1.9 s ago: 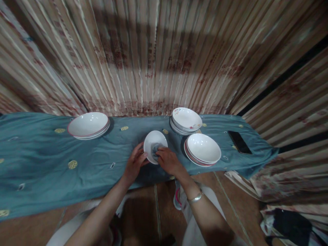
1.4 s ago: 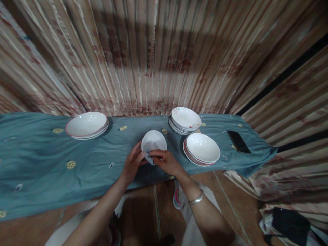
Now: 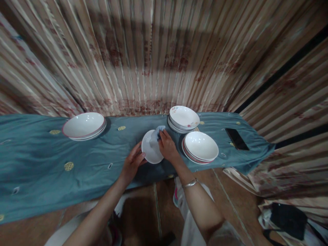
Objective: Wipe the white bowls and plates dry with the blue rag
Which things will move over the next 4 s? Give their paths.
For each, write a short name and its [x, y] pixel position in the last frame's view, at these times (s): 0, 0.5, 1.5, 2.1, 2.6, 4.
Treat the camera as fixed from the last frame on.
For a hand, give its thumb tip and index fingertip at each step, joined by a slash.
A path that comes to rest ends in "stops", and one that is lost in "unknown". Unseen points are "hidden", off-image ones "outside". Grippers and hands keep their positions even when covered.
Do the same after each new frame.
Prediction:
blue rag: [159, 133] [162, 142] [156, 158] [148, 160] [146, 151] [148, 148]
right hand: [160, 140]/[159, 131] [167, 147]/[162, 143] [162, 165]/[155, 162] [153, 163]/[143, 158] [150, 156]/[140, 148] [150, 155]/[144, 158]

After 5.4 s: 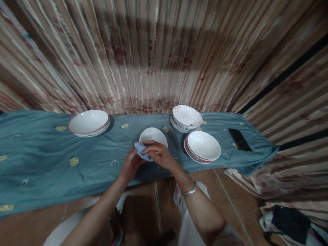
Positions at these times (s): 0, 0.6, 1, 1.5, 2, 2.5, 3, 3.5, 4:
white bowl with red flower pattern: [153, 142] [154, 147] [152, 146] [152, 147] [153, 144] [153, 146] [149, 145] [147, 145] [146, 144]
blue rag: [143, 151] [150, 156] [158, 143] [154, 136] [144, 149] [152, 147] [162, 139] stops
left hand: [138, 148]/[142, 143] [142, 149]/[142, 144] [142, 148]/[142, 142] [143, 149]/[143, 142] [142, 149]/[142, 143] [141, 148]/[142, 142] [137, 148]/[139, 145] [140, 152]/[136, 143] [148, 157]/[153, 157]
right hand: [149, 151]/[141, 155] [154, 157]/[152, 164] [163, 148]/[159, 147] [157, 143]/[156, 131] [146, 152]/[140, 146] [156, 151]/[152, 151] [167, 142]/[162, 140] [171, 144]/[164, 139] [169, 143]/[161, 138]

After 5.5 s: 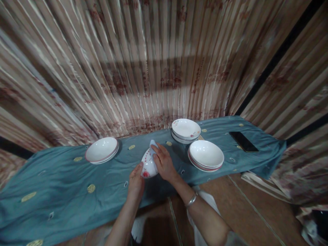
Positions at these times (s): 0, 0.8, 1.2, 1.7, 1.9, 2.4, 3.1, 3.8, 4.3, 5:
white bowl with red flower pattern: [149, 163] [146, 163] [145, 163] [141, 165] [141, 165] stops
blue rag: [153, 148] [155, 153] [155, 156] [152, 157] [152, 158] [150, 165] [140, 172] [127, 172] [135, 162] [144, 151]
left hand: [146, 162]/[147, 161] [137, 161]/[141, 159] [133, 162]/[139, 157] [131, 164]/[134, 158] [131, 166]/[134, 159] [131, 165]/[135, 158] [130, 171]/[136, 164] [128, 173]/[134, 166] [126, 173]/[136, 164] [125, 172]/[136, 162]
right hand: [155, 155]/[151, 146] [156, 152]/[152, 146] [157, 152]/[153, 147] [154, 159]/[152, 151] [152, 161]/[151, 153] [149, 173]/[152, 158] [145, 186]/[135, 177] [129, 180]/[129, 179] [127, 166]/[130, 167] [148, 149]/[146, 154]

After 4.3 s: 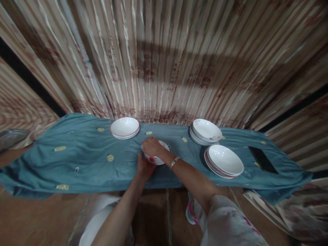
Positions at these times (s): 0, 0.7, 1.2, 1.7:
blue rag: [151, 146] [160, 139] [168, 147] [165, 156]
right hand: [144, 147]/[145, 149] [164, 138]/[161, 142] [169, 148]/[167, 143] [165, 165]/[167, 152]

